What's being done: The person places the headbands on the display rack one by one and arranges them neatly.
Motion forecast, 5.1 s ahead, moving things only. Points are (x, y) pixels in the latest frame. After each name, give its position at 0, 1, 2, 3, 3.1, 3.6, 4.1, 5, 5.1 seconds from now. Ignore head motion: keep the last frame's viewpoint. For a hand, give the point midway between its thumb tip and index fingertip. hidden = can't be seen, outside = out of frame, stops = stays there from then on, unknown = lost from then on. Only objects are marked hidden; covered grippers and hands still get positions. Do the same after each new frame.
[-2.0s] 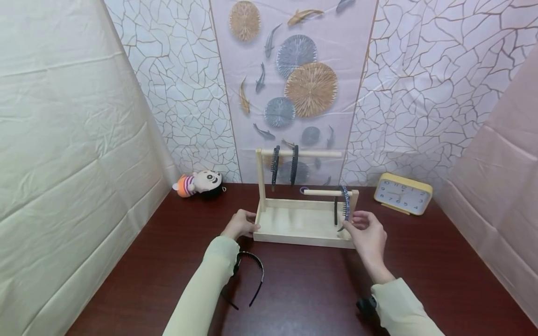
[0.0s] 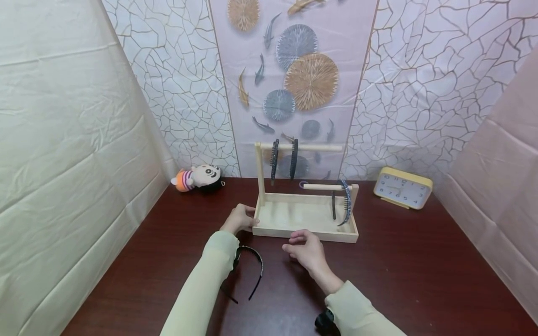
black toothed headband: (249, 264) (249, 264) (248, 267) (249, 273) (250, 272) (256, 263) (262, 254) (274, 225) (276, 223)
right hand: (291, 241) (270, 253) (266, 263) (267, 263) (268, 262) (276, 253) (283, 244) (295, 224) (297, 223)

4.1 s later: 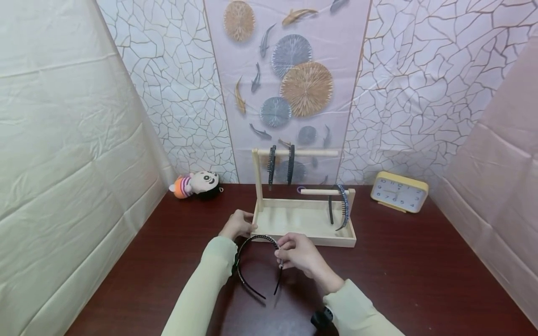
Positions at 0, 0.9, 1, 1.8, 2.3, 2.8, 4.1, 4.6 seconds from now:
black toothed headband: (260, 259) (272, 230) (274, 228) (288, 217) (296, 212) (299, 207) (313, 205) (316, 204)
right hand: (281, 248) (293, 228) (294, 227) (307, 219) (312, 215) (314, 211) (325, 210) (327, 210)

